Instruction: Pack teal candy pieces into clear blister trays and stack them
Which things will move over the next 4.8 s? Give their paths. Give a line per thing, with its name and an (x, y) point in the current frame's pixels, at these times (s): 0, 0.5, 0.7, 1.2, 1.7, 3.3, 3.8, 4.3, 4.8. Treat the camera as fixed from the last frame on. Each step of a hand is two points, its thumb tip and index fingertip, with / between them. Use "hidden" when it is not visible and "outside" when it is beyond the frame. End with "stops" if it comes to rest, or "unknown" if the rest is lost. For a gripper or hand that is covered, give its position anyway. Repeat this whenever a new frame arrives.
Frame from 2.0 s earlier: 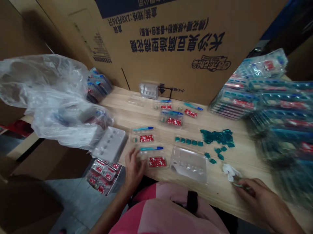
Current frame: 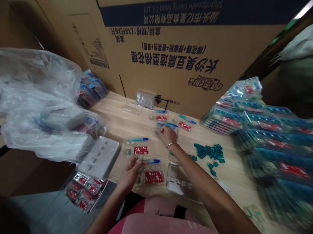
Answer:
clear blister tray with five teal pieces: (188, 157) (188, 157) (188, 157) (188, 157) (188, 157) (188, 157) (185, 155) (187, 156) (180, 126)
small beige and green packets: (139, 159) (137, 168) (125, 175) (129, 168) (136, 170) (239, 205) hidden hidden hidden
left hand: (144, 161)/(142, 160) (137, 166)/(138, 163) (126, 170)/(125, 169) (128, 168)/(126, 164) (135, 173)/(135, 170) (237, 207)/(239, 197) (176, 150)/(173, 148) (180, 147)/(178, 146) (157, 126)/(157, 124)
right hand: (159, 132)/(159, 133) (140, 160)/(140, 161) (131, 152)/(129, 154) (130, 162)/(129, 164) (137, 168)/(140, 172) (240, 203)/(232, 197) (201, 156)/(198, 155) (205, 149)/(203, 148) (182, 119)/(178, 119)

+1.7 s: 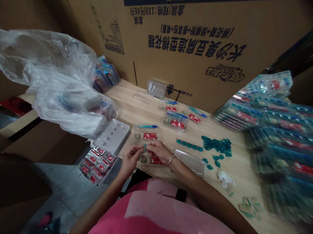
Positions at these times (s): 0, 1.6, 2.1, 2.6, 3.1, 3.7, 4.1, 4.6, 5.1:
clear blister tray with five teal pieces: (189, 145) (189, 145) (191, 143) (192, 143) (190, 115) (174, 116) (175, 115) (174, 118) (173, 121)
small beige and green packets: (145, 148) (238, 189) hidden hidden hidden hidden hidden hidden hidden
left hand: (144, 150)/(143, 149) (237, 189)/(240, 181) (183, 137)/(180, 134) (188, 134)/(186, 133) (167, 113)/(166, 111) (166, 112)/(166, 114) (169, 114)/(166, 114) (170, 113)/(167, 117) (167, 119)/(165, 121)
right hand: (145, 147)/(147, 151) (240, 188)/(233, 183) (208, 145)/(204, 144) (213, 138)/(211, 137) (193, 106)/(189, 107) (170, 122)/(173, 108) (173, 123)/(175, 110) (175, 126)/(175, 111) (178, 133)/(175, 113)

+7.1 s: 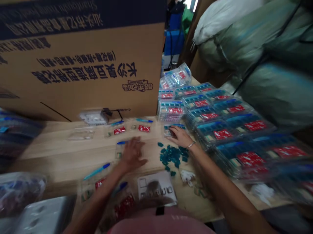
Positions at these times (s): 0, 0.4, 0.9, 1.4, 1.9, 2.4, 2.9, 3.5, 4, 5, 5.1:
blister tray with blue pen and red packet: (125, 150) (128, 149) (146, 176) (141, 168) stops
stack of clear blister trays: (156, 189) (156, 189) (156, 189) (159, 202) (162, 201) (165, 196) (165, 201) (165, 206) (163, 207) (145, 212) (98, 180)
single clear blister tray: hidden hidden hidden hidden hidden hidden hidden hidden hidden (193, 201) (182, 217)
left hand: (145, 161)/(146, 145) (129, 159)/(128, 137) (146, 192)/(146, 160) (99, 220)/(96, 210) (104, 218)/(104, 206) (162, 218)/(160, 198) (163, 223)/(159, 206) outside/(159, 208) outside/(160, 215) (120, 225)/(123, 220) (94, 203)/(95, 201)
right hand: (168, 138)/(169, 129) (168, 171)/(166, 172) (166, 183)/(165, 185) (151, 199)/(148, 202) (169, 195)/(169, 198) (181, 217)/(182, 215) (179, 219)/(180, 221) (179, 220)/(180, 228) (167, 225)/(166, 229) (212, 227)/(210, 232) (196, 233)/outside

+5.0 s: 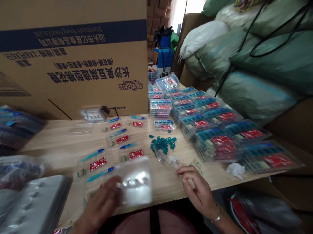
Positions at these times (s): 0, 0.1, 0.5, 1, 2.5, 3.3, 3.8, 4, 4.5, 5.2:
stack of clear blister trays: (133, 183) (94, 155) (81, 145) stops
single clear blister tray: (167, 161) (160, 174) (152, 178) (152, 178) (144, 177) (144, 174) stops
teal square candy piece: hidden hidden hidden (140, 157) (148, 171) (148, 174) stops
teal square candy piece: hidden hidden hidden hidden hidden hidden hidden (172, 138) (153, 182) (151, 191)
left hand: (111, 189)/(113, 187) (90, 171)/(90, 171) (78, 152)/(79, 151) (138, 159)/(138, 159) (142, 178)/(144, 179) (147, 176)/(150, 172) (147, 178)/(149, 172) (148, 179)/(150, 171) (153, 183)/(151, 179) (153, 190)/(151, 187)
right hand: (182, 179)/(179, 182) (171, 187)/(169, 190) (150, 155)/(151, 157) (144, 158)/(142, 158) (152, 173)/(149, 173) (171, 148)/(168, 149) (173, 140)/(170, 139) (171, 141)/(169, 140) (155, 183)/(154, 182) (154, 195)/(155, 190)

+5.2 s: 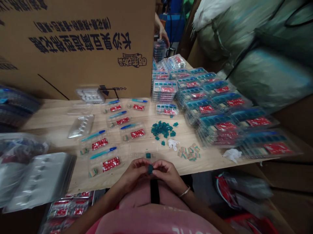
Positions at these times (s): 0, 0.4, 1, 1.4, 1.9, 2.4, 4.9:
single clear blister tray: (143, 157) (143, 157) (147, 156) (149, 158) (147, 157) (147, 157) (140, 169)
teal square candy piece: (150, 169) (152, 172) (148, 155) (151, 158) stops
teal square candy piece: hidden hidden hidden (171, 136) (151, 154) (146, 157) hidden
left hand: (152, 169)/(150, 166) (155, 171)/(153, 170) (150, 159)/(152, 156) (155, 156)/(157, 156) (151, 154)/(151, 152) (145, 159)/(142, 157) (138, 171)/(143, 166)
right hand: (153, 173)/(154, 169) (154, 176)/(156, 174) (154, 157)/(153, 160) (174, 136)/(171, 135) (151, 157)/(149, 152) (148, 158)/(147, 156) (136, 172)/(131, 173)

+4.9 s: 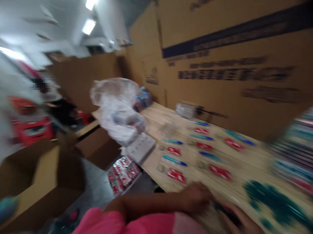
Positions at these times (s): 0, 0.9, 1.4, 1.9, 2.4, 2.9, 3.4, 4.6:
single clear blister tray: (218, 208) (232, 206) (233, 208) (233, 208) (233, 208) (231, 207) (236, 206) (226, 209)
teal square candy piece: hidden (273, 190) (255, 204) (238, 206) (232, 190) (221, 198) (224, 200) hidden
teal square candy piece: hidden hidden hidden hidden hidden hidden (267, 195) (208, 194)
left hand: (207, 207)/(216, 209) (221, 205)/(230, 205) (256, 209)/(249, 199) (237, 209)/(233, 202) (230, 192)/(222, 183) (217, 198)/(222, 201) (235, 193)/(236, 187) (199, 189)/(207, 191)
right hand: (211, 207)/(203, 200) (267, 193)/(263, 189) (252, 203)/(250, 201) (234, 209)/(239, 210) (230, 193)/(233, 194) (238, 197)/(231, 194) (264, 195)/(265, 194) (209, 197)/(207, 192)

